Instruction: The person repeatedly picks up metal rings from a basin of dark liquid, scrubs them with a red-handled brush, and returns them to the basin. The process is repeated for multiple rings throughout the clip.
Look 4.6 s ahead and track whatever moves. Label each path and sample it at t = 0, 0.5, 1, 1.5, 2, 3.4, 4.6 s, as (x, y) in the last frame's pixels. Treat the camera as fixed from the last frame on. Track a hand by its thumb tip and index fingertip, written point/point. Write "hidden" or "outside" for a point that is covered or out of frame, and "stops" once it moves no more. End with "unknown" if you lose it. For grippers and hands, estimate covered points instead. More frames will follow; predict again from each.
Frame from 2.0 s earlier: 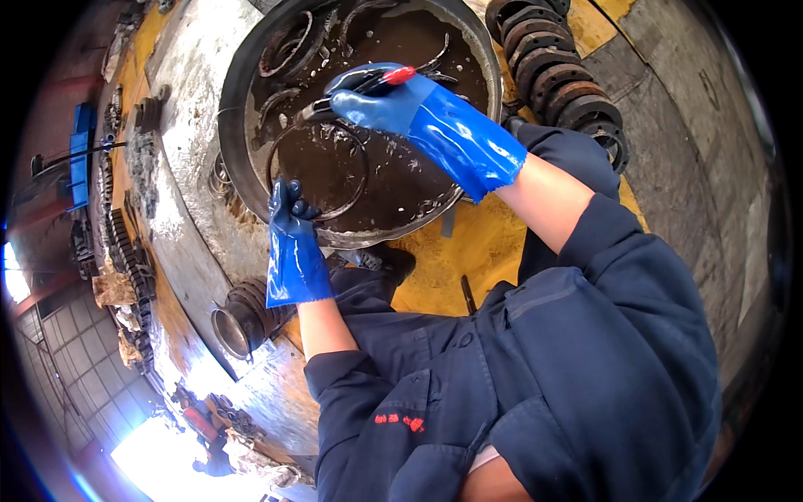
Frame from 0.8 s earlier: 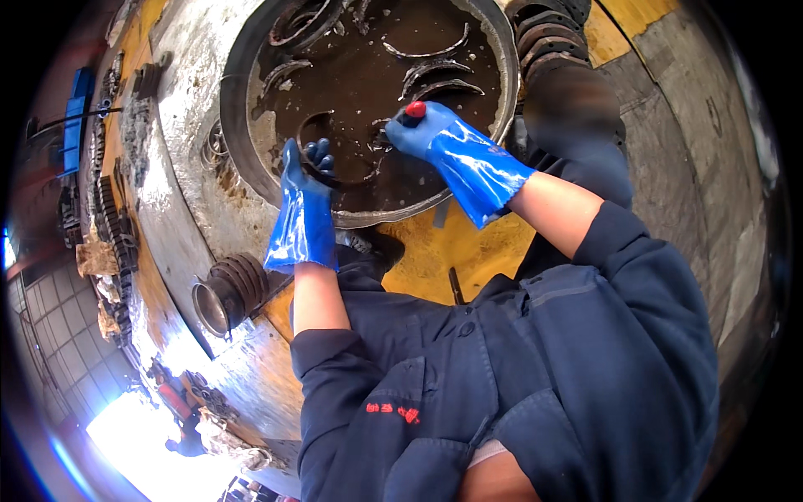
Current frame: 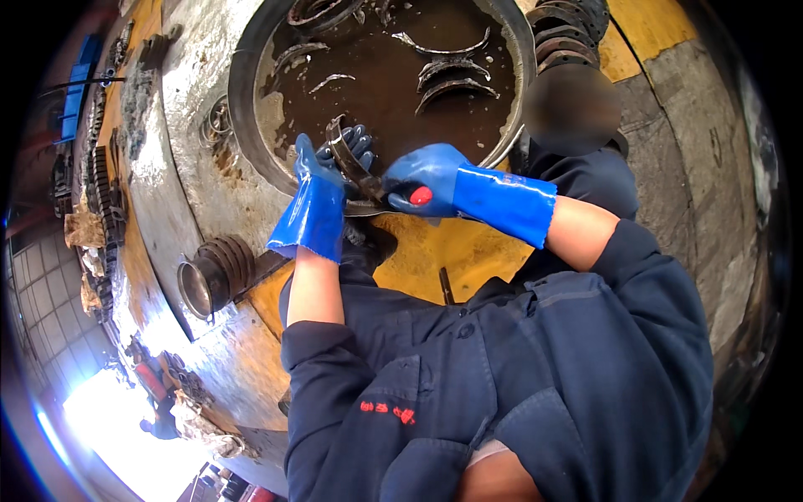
red-handled brush: (395, 193) (386, 99) (411, 90) (384, 140) (383, 94) (402, 68) (409, 109)
large metal ring: (353, 158) (340, 151) (333, 139) (324, 130) (337, 146) (344, 151) (348, 145)
left hand: (298, 135)/(347, 130) (308, 131)/(348, 141) (276, 132)/(299, 142) (266, 132)/(292, 136) (279, 131)/(299, 142) (334, 137)/(331, 133) (312, 122)/(326, 123)
right hand: (397, 194)/(389, 186) (383, 96)/(387, 104) (395, 84)/(404, 97) (365, 147)/(370, 149) (370, 102)/(364, 86) (382, 73)/(383, 74) (390, 105)/(405, 113)

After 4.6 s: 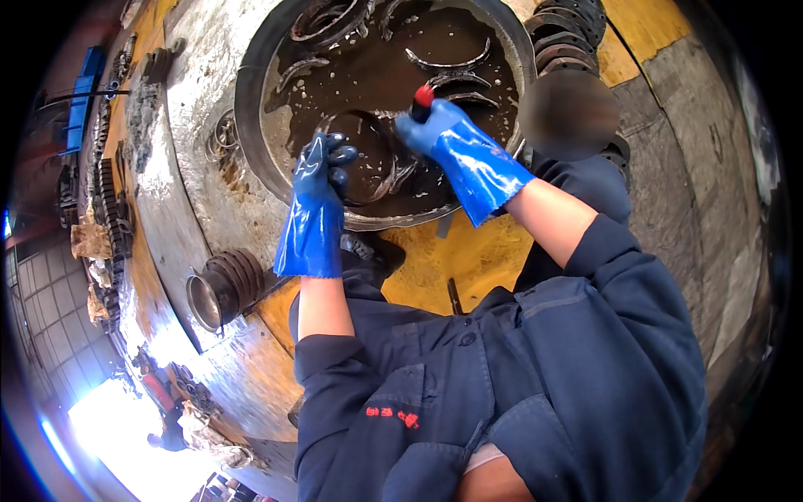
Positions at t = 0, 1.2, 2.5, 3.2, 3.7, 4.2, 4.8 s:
red-handled brush: (415, 122) (408, 144) (410, 117) (410, 98) (416, 107) (438, 65) (449, 156)
large metal ring: (356, 158) (354, 174) (308, 147) (326, 143) (366, 128) (412, 95) (356, 71)
left hand: (320, 135)/(334, 136) (327, 146)/(351, 146) (251, 159)/(273, 143) (270, 149)/(271, 150) (283, 137)/(301, 137) (353, 145)/(360, 152) (292, 146)/(309, 141)
right hand: (396, 118)/(412, 126) (404, 141)/(410, 146) (393, 121)/(398, 132) (400, 94)/(405, 108) (412, 101)/(411, 106) (423, 53)/(424, 59) (432, 166)/(442, 158)

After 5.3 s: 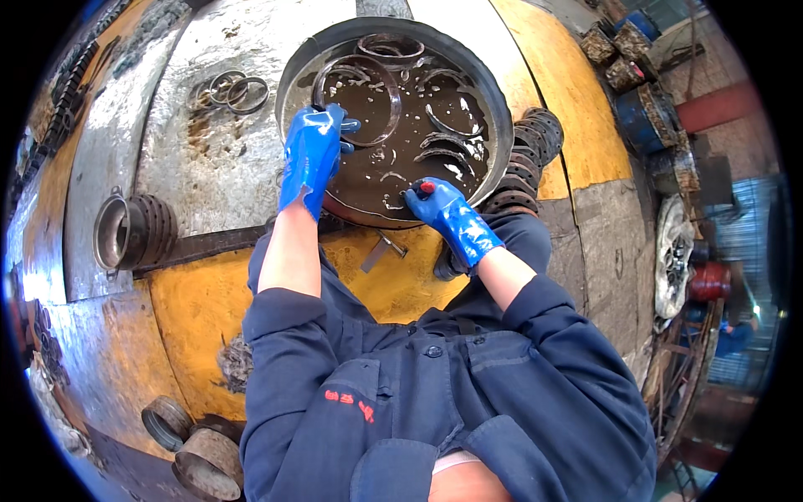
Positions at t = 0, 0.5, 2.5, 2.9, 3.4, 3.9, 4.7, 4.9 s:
red-handled brush: (419, 193) (420, 192) (424, 195) (419, 196) (414, 147) (382, 193) (366, 203) (362, 198)
large metal ring: (356, 100) (357, 102) (242, 56) (243, 82) (243, 82) hidden hidden hidden
curved metal half-ring: (443, 153) (443, 153) (443, 153) (443, 153) (443, 153) (443, 153) (439, 158) (409, 134)
left hand: (341, 107)/(343, 116) (344, 108)/(344, 118) (260, 74)/(274, 69) (318, 77)/(336, 81) (334, 111)/(359, 130) (369, 143)/(365, 142) (402, 171)/(387, 170) (370, 144)/(351, 145)
right hand: (407, 194)/(416, 195) (407, 193)/(416, 194) (409, 196)/(415, 196) (408, 198)/(415, 198) (405, 144)/(396, 138) (380, 199)/(383, 195) (379, 220)/(378, 214) (373, 216)/(370, 210)

